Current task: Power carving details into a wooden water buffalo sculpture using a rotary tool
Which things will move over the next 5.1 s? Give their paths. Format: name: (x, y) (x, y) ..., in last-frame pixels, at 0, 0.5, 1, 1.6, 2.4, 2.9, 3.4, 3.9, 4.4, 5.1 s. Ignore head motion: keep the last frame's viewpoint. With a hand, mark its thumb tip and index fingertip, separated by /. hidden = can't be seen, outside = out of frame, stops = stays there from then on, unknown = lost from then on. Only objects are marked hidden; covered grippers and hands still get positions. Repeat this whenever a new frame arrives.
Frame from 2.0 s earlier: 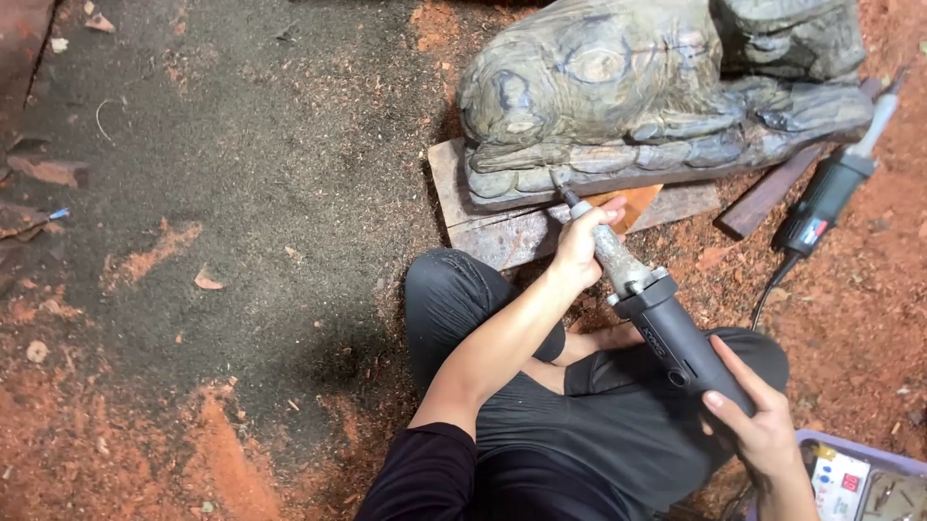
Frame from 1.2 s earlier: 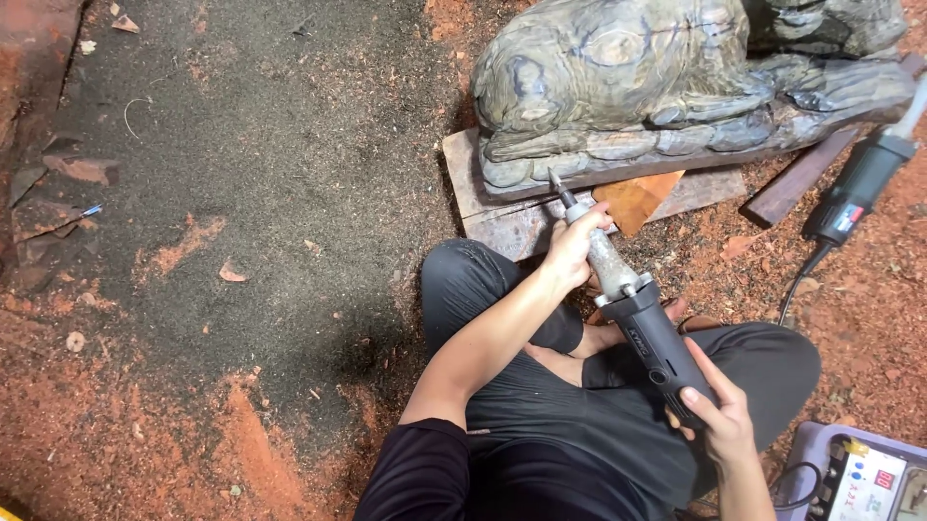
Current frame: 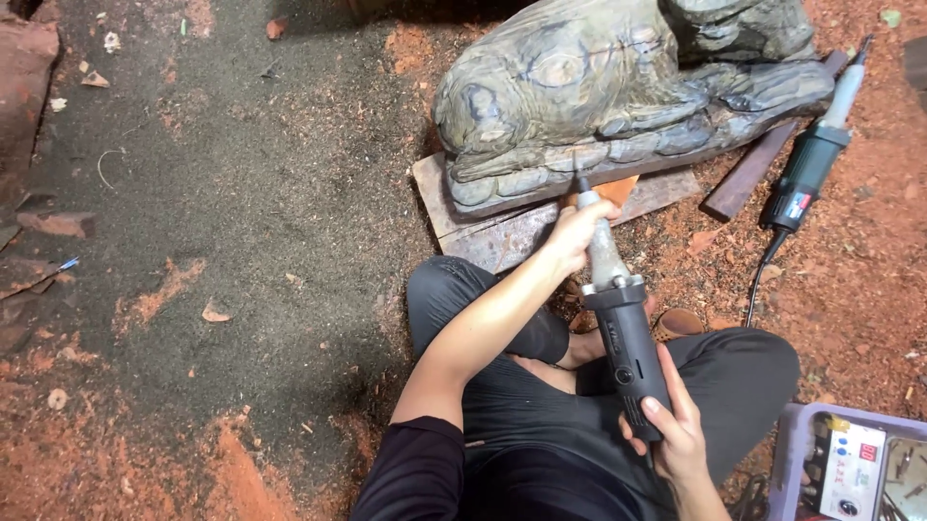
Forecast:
black and silver rotary grinder: (616, 301) (622, 297) (619, 297) (618, 295) (622, 292) (625, 292) (625, 291) (631, 286) (628, 285) (642, 283)
left hand: (616, 212)/(612, 208) (615, 209)/(611, 211) (601, 208)/(599, 207) (600, 208)/(600, 209) (610, 204)/(604, 201) (609, 205)/(602, 198) (603, 204)/(599, 197) (611, 197)/(609, 197) (605, 199)/(602, 197) (623, 194)/(621, 197)
right hand: (648, 406)/(660, 346) (663, 396)/(665, 339) (666, 392)/(665, 332) (667, 389)/(669, 332) (667, 393)/(670, 334) (676, 390)/(677, 333) (680, 390)/(684, 331) (693, 388)/(694, 331) (692, 382)/(692, 325) (705, 383)/(703, 328)

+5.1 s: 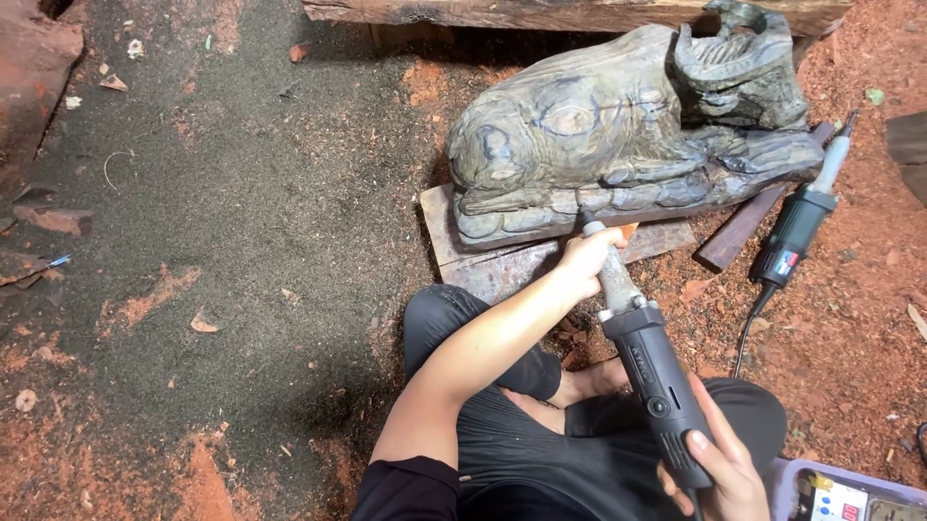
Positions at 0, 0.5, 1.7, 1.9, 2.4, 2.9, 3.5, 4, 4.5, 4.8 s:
black and silver rotary grinder: (634, 329) (626, 332) (623, 328) (623, 332) (635, 331) (626, 335) (618, 337) (651, 346) (657, 337) (656, 335)
left hand: (621, 240)/(618, 242) (629, 254)/(623, 247) (617, 244)/(608, 244) (612, 246)/(608, 247) (631, 247)/(628, 247) (619, 251)/(612, 248) (602, 256)/(601, 255) (655, 260)/(649, 258) stops
right hand: (692, 435)/(692, 378) (667, 440)/(661, 386) (680, 435)/(671, 381) (677, 439)/(675, 383) (675, 441)/(682, 384) (670, 438)/(671, 380) (667, 439)/(667, 379) (680, 454)/(690, 396) (688, 440)/(692, 383) (693, 436)/(695, 379)

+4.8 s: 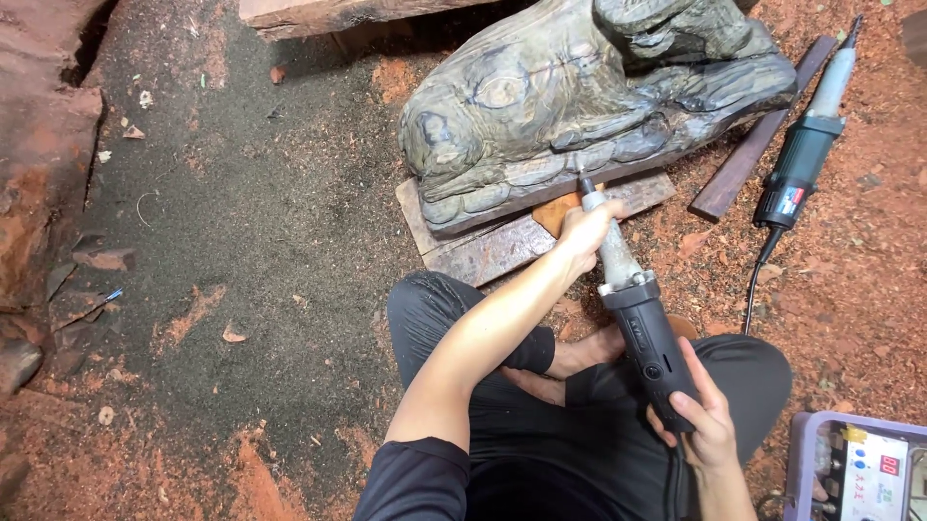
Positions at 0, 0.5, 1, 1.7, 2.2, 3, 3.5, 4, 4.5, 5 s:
black and silver rotary grinder: (632, 298) (641, 297) (635, 295) (635, 292) (641, 289) (664, 281) (660, 275) (663, 273) (663, 272) (676, 273)
left hand: (624, 213)/(616, 214) (630, 211)/(623, 212) (618, 212)/(612, 213) (612, 209)/(608, 209) (617, 204)/(615, 206) (618, 193)/(623, 172) (616, 186)/(629, 171) (622, 184)/(630, 171) (621, 185)/(629, 167) (629, 183)/(635, 167)
right hand: (676, 399)/(680, 339) (687, 395)/(690, 336) (685, 393)/(686, 333) (691, 390)/(691, 327) (699, 390)/(702, 324) (736, 380)/(740, 316) (725, 376)/(732, 309) (728, 370)/(740, 304) (733, 372)/(740, 308) (756, 367)/(759, 305)

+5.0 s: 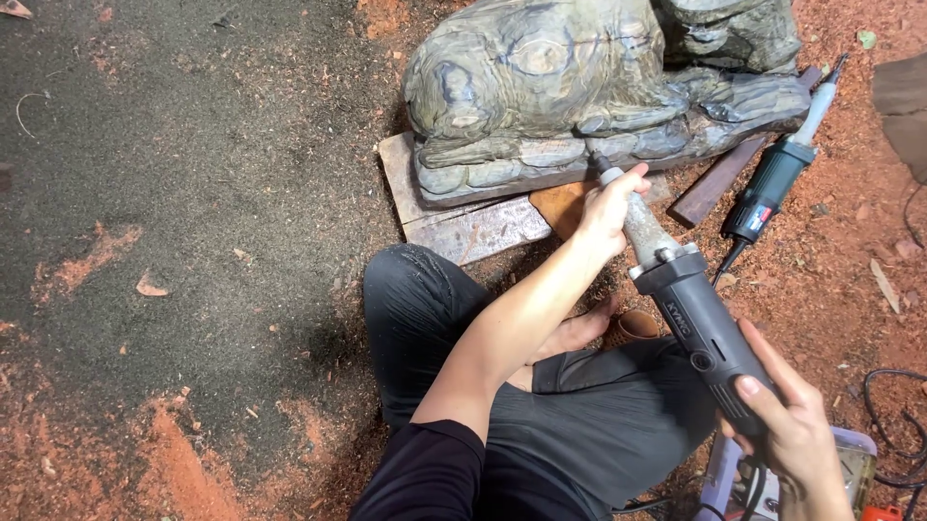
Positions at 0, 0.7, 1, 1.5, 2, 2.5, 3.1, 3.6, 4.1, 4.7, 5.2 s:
black and silver rotary grinder: (674, 282) (665, 286) (663, 284) (661, 291) (637, 299) (626, 319) (709, 269) (710, 263) (716, 262) (719, 275) (708, 259)
left hand: (642, 184)/(645, 167) (636, 177)/(632, 182) (640, 176)/(639, 179) (643, 181)/(638, 181) (640, 193)/(639, 197) (639, 218)/(635, 218) (652, 172)/(651, 184) (652, 166)/(648, 179) (656, 167)/(656, 176) (657, 176)/(676, 164) (638, 171)/(646, 164)
right hand: (740, 383)/(744, 324) (730, 413)/(737, 336) (722, 406)/(734, 332) (712, 412)/(725, 343) (670, 422)/(689, 357) (653, 445)/(671, 383) (799, 369)/(794, 305) (799, 363)/(793, 298) (810, 354)/(801, 293) (805, 381)/(801, 319) (802, 362)/(797, 295)

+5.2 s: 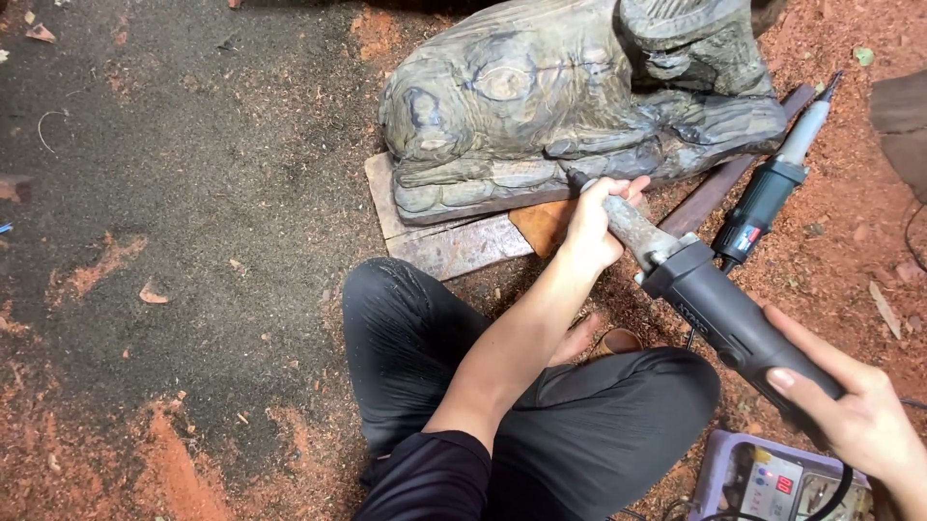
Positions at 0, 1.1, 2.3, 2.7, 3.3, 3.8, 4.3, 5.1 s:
black and silver rotary grinder: (684, 276) (711, 280) (705, 283) (679, 287) (673, 284) (670, 285) stops
left hand: (615, 187)/(626, 180) (649, 189)/(655, 176) (667, 189)/(663, 191) (650, 197)/(640, 192) (642, 196)/(634, 193) (637, 195)/(631, 194) (633, 196)/(627, 193) (627, 197)/(623, 199)
right hand: (777, 386)/(774, 316) (810, 377)/(806, 312) (782, 384)/(782, 326) (748, 380)/(743, 328) (739, 377)/(735, 323) stops

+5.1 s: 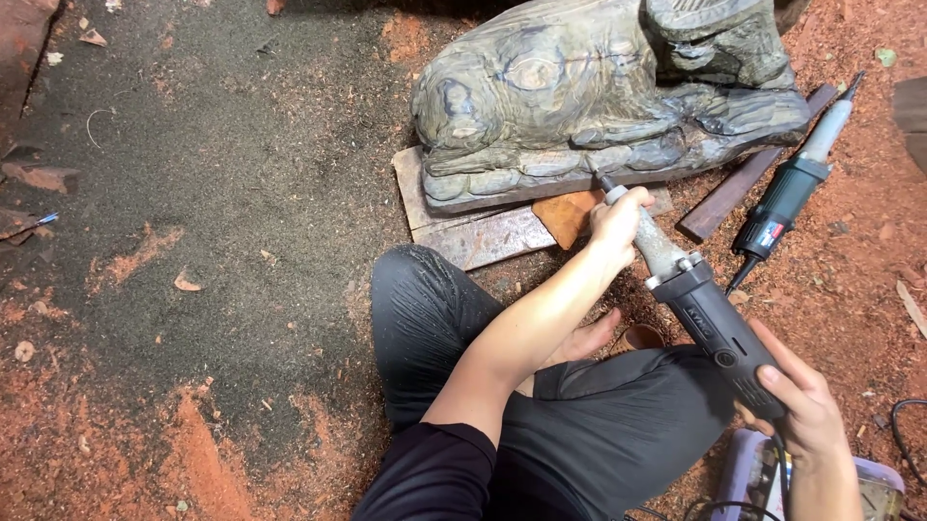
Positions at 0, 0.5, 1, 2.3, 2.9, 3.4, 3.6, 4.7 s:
black and silver rotary grinder: (684, 285) (682, 289) (675, 285) (684, 307) (625, 343) (669, 279) (718, 195) (703, 162)
left hand: (645, 199)/(642, 202) (646, 204)/(641, 203) (643, 194)/(641, 198) (671, 213)/(664, 212) (657, 251)/(651, 235) (618, 193)/(621, 183) (625, 137)/(639, 129) (614, 126)/(618, 131)
right hand: (762, 373)/(754, 321) (755, 378)/(749, 322) (741, 372)/(743, 321) (735, 400)/(734, 349) (632, 447)/(625, 375) (769, 358)/(760, 304) (860, 233)/(837, 198) unknown

